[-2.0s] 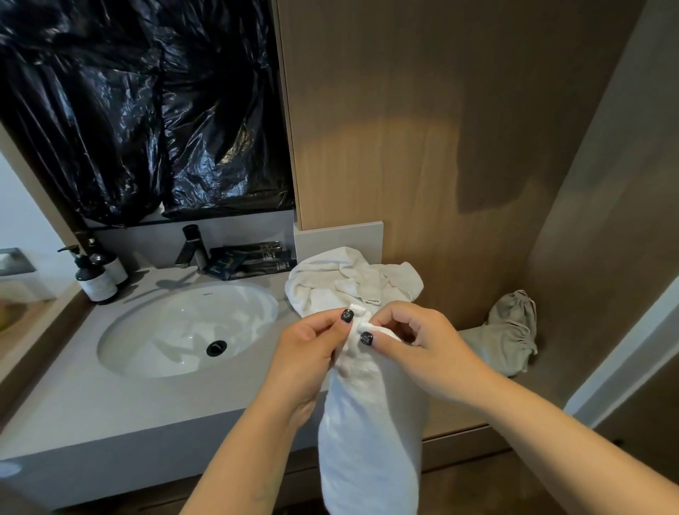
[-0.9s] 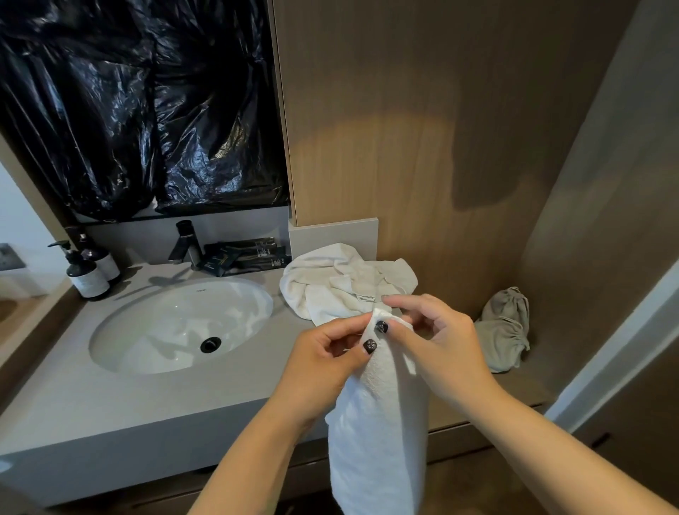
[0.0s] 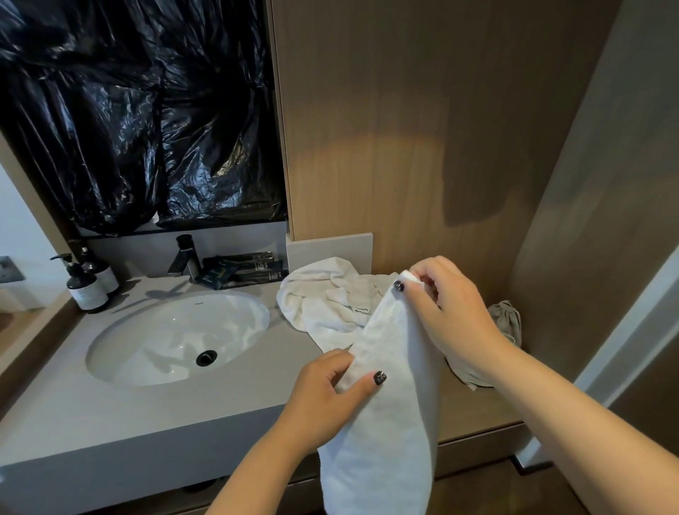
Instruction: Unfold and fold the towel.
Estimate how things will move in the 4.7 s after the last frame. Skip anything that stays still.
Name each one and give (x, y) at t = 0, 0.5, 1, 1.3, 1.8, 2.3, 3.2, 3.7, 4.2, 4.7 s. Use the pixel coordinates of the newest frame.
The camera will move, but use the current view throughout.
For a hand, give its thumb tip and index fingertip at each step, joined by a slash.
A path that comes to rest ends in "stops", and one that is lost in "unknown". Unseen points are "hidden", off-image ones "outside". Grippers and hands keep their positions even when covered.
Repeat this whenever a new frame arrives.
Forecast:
white hand towel: (386, 409) (396, 367) (394, 379) (392, 382) (346, 363) (323, 333) (322, 338) stops
left hand: (379, 375)/(358, 384) (329, 364)/(298, 383) (282, 337)/(292, 336) (287, 357)/(283, 343) (235, 318)/(236, 318) (239, 283)/(239, 282) (311, 314)/(309, 294) (303, 311)/(287, 291) (294, 339)/(281, 322) (312, 365)/(303, 348)
right hand: (403, 280)/(411, 291) (488, 253)/(496, 278) (499, 285)/(497, 299) (495, 312)/(500, 327) (426, 285)/(419, 286) (373, 262)/(376, 260) (326, 301)/(338, 282) (345, 291)/(356, 275) (348, 332)/(362, 306) (332, 364)/(337, 350)

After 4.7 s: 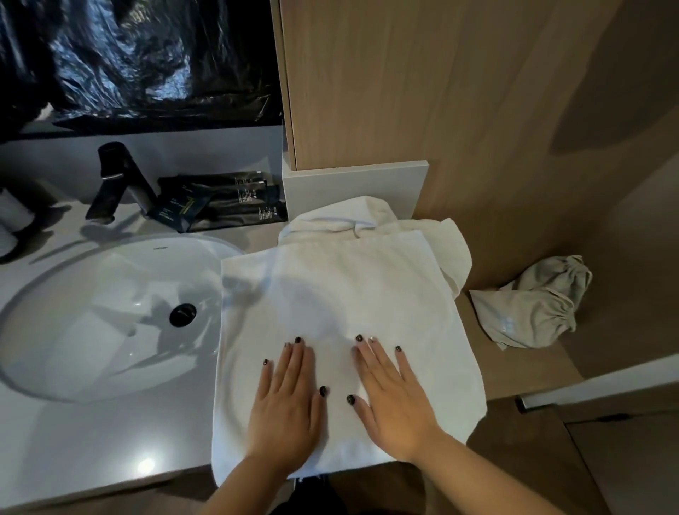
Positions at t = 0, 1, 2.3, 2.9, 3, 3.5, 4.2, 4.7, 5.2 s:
white hand towel: (342, 345) (339, 358) (339, 358) (343, 365) (344, 366) (342, 364) (345, 357) (350, 363) (344, 357)
left hand: (322, 388)/(307, 350) (406, 405)/(403, 362) (407, 403)/(402, 361) (408, 404)/(403, 360) (408, 404)/(403, 358) (410, 406)/(404, 361) (343, 414)/(327, 364) (246, 485)/(214, 452) (239, 487)/(235, 468)
right hand: (351, 389)/(357, 352) (479, 421)/(473, 407) (478, 446)/(480, 432) (512, 450)/(497, 447) (516, 452)/(498, 446) (493, 443)/(500, 444) (404, 402)/(401, 358) (402, 437)/(394, 396) outside/(300, 500)

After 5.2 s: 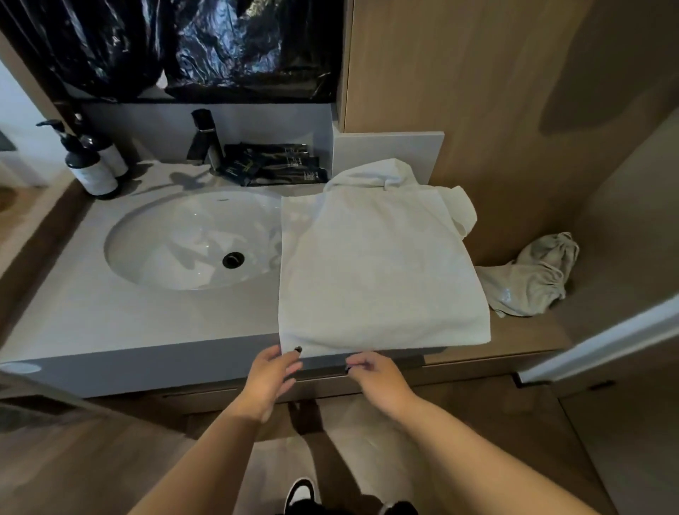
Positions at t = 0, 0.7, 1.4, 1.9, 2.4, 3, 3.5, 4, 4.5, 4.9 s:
white hand towel: (377, 271) (377, 274) (372, 275) (385, 276) (387, 252) (369, 243) (367, 256) (368, 248) (386, 240) (397, 290)
left hand: (299, 351)/(292, 347) (284, 354)/(287, 349) (262, 336)/(275, 320) (294, 354)/(285, 333) (284, 318)/(288, 315) (271, 205)/(276, 211) (284, 215)/(286, 222) (285, 200)/(292, 205) (279, 202)/(292, 199) (268, 247)/(274, 242)
right hand: (350, 371)/(345, 362) (355, 342)/(354, 337) (485, 339)/(490, 319) (498, 343)/(498, 328) (506, 285)/(508, 282) (467, 190)/(465, 190) (436, 201)/(444, 206) (443, 190)/(436, 194) (505, 185)/(493, 184) (522, 229)/(511, 226)

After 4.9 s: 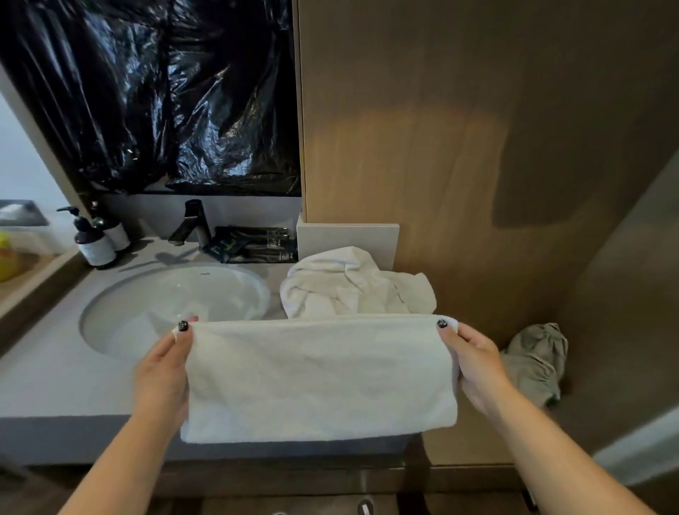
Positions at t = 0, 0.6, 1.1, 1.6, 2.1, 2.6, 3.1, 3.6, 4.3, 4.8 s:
white hand towel: (320, 378) (271, 379) (280, 383) (277, 382) (274, 382) (276, 381) (279, 364) (274, 352) (276, 354) (276, 358)
left hand: (188, 327)/(197, 322) (162, 337)/(171, 340) (194, 346)/(192, 336) (255, 369)/(256, 343) (245, 365)/(231, 333) (231, 365)/(228, 335) (257, 362)/(256, 329) (260, 365)/(253, 335) (222, 391)/(224, 362) (252, 434)/(266, 382)
right hand: (439, 325)/(428, 320) (377, 329)/(385, 352) (369, 323)/(366, 334) (269, 379)/(270, 355) (304, 368)/(320, 335) (327, 365)/(349, 331) (353, 316)/(358, 312) (283, 359)/(279, 332) (306, 371)/(314, 340) (294, 416)/(303, 364)

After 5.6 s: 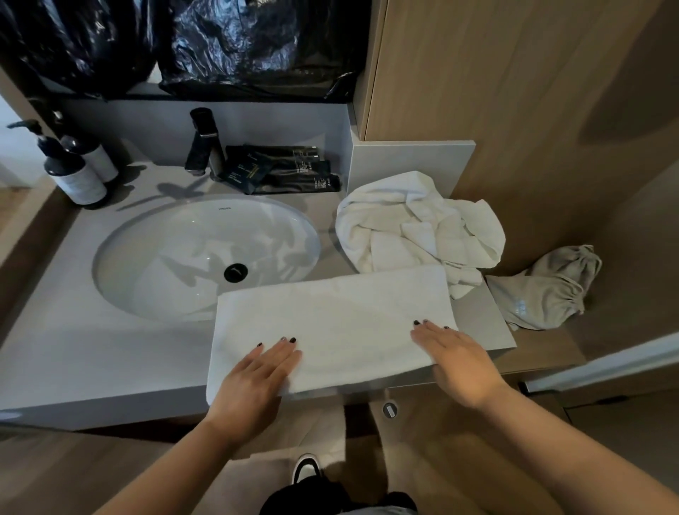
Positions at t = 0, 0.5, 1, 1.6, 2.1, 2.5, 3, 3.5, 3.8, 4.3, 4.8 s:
white hand towel: (334, 329) (354, 317) (357, 311) (354, 308) (356, 320) (358, 321) (358, 321) (356, 321) (358, 321) (357, 318) (359, 328)
left hand: (276, 389)/(295, 355) (253, 340)/(260, 344) (256, 285)/(244, 301) (251, 288)/(242, 287) (261, 286)/(250, 285) (263, 289)/(244, 297) (330, 308)/(331, 280) (316, 305)/(307, 280) (309, 304)/(296, 274) (308, 301)/(291, 280) (305, 309)/(289, 286)
right hand: (438, 358)/(409, 327) (465, 356)/(450, 347) (459, 306)/(468, 318) (457, 298)/(465, 304) (455, 307)/(467, 311) (457, 313)/(466, 317) (404, 322)/(401, 286) (378, 319)/(393, 287) (409, 319)/(438, 291) (412, 306)/(448, 281) (437, 319)/(458, 322)

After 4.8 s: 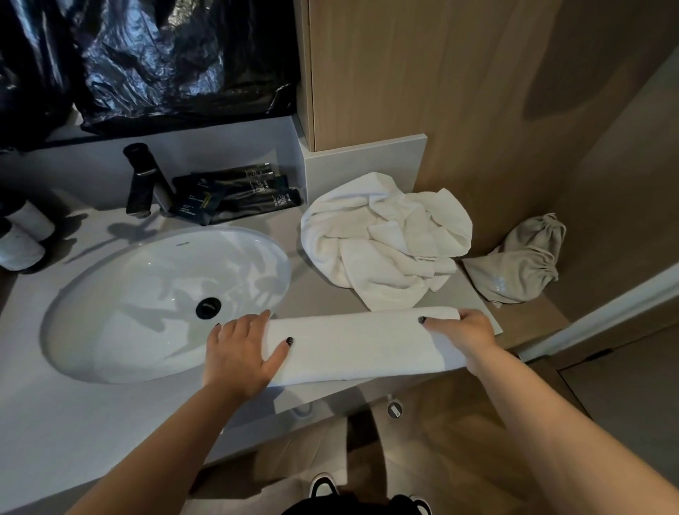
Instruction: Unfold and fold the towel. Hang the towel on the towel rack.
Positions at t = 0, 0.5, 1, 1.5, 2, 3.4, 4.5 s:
white hand towel: (345, 346) (367, 325) (597, 296) outside hidden hidden hidden
left hand: (284, 339)/(264, 316) (389, 327)/(369, 274) (604, 201)/(568, 191) unknown
right hand: (421, 320)/(442, 319) (437, 292)/(448, 265) (665, 127)/(670, 40) outside unknown

